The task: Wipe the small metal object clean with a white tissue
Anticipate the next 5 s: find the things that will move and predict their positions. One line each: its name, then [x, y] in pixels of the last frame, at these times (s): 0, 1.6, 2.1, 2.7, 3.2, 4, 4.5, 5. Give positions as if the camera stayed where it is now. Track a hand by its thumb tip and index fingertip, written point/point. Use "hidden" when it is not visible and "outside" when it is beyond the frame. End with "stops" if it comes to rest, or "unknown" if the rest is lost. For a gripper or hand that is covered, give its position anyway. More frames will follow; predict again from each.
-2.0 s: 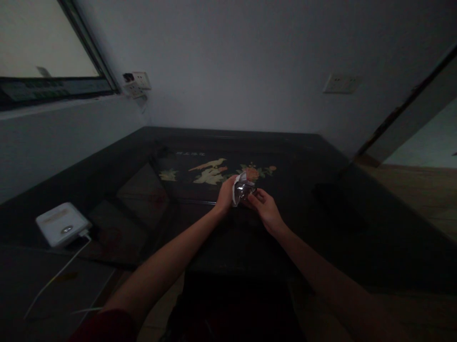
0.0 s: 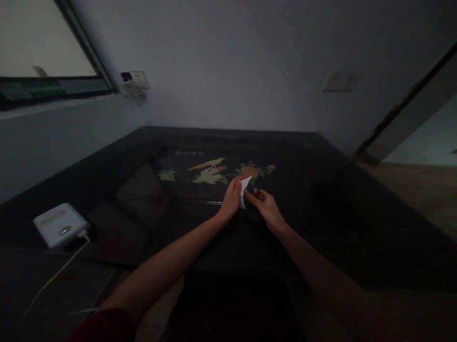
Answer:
white tissue: [243, 188] [235, 184] [235, 184] [237, 187] [237, 186] [237, 185] [240, 185] [236, 186]
left hand: [240, 180]/[246, 179] [232, 173]/[241, 176] [233, 174]/[242, 178] [233, 174]/[246, 174] [235, 176]/[243, 175] stops

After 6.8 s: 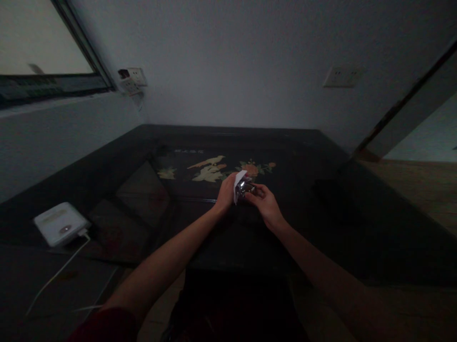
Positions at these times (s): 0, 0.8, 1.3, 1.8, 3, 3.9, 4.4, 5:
small shiny metal object: [245, 186] [240, 187] [252, 192] [243, 188] [240, 188] [255, 192] [239, 189] [241, 189]
white tissue: [238, 183] [238, 192] [248, 186] hidden [236, 191] [248, 186] [236, 190] [251, 189]

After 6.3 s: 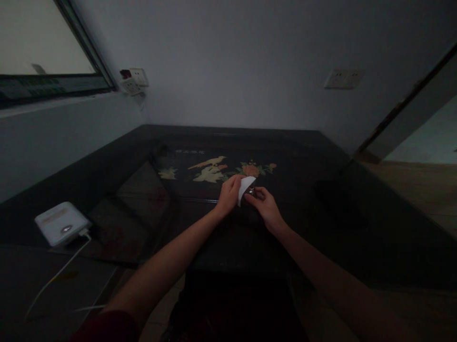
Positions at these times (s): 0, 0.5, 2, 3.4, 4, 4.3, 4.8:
small shiny metal object: [250, 191] [243, 188] hidden [270, 191] [267, 191] [269, 190] [272, 198]
white tissue: [245, 186] hidden [269, 194] [258, 191] [258, 189] [254, 190] [264, 196]
right hand: [246, 195]/[251, 191] [251, 190]/[253, 185] [283, 178]/[265, 180] [279, 180]/[267, 179] [274, 180]/[263, 179] [280, 179]/[267, 180] [275, 181]/[264, 183]

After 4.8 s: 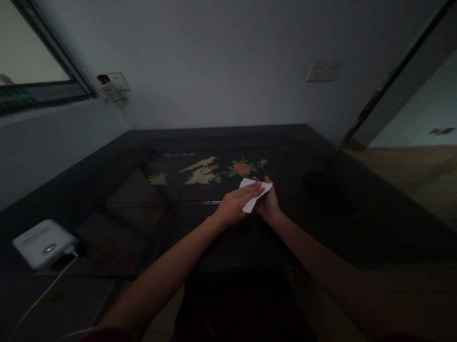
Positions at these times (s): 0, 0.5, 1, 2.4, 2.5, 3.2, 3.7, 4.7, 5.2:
left hand: [253, 203]/[266, 190] [247, 194]/[256, 180] [251, 202]/[262, 189] [248, 197]/[259, 179] [246, 195]/[255, 180] [248, 199]/[261, 182] [246, 199]/[257, 187] [247, 198]/[259, 181] [251, 201]/[264, 182]

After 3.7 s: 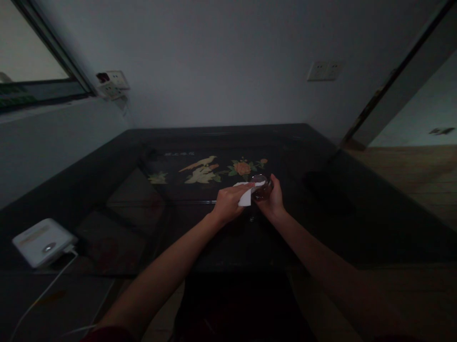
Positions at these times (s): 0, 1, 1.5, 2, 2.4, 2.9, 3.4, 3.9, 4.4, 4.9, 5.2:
white tissue: [246, 195] [251, 192] [255, 195] [255, 194] [246, 192] [249, 199] [248, 191] [250, 200] [247, 191] [245, 198] [253, 196]
left hand: [246, 198]/[257, 187] [247, 197]/[259, 180] [251, 201]/[264, 182] [250, 201]/[265, 181] [248, 195]/[257, 179] [253, 204]/[266, 189] [251, 195]/[257, 179] [255, 203]/[266, 191] [250, 194]/[255, 178] [249, 198]/[259, 191] [257, 204]/[268, 187]

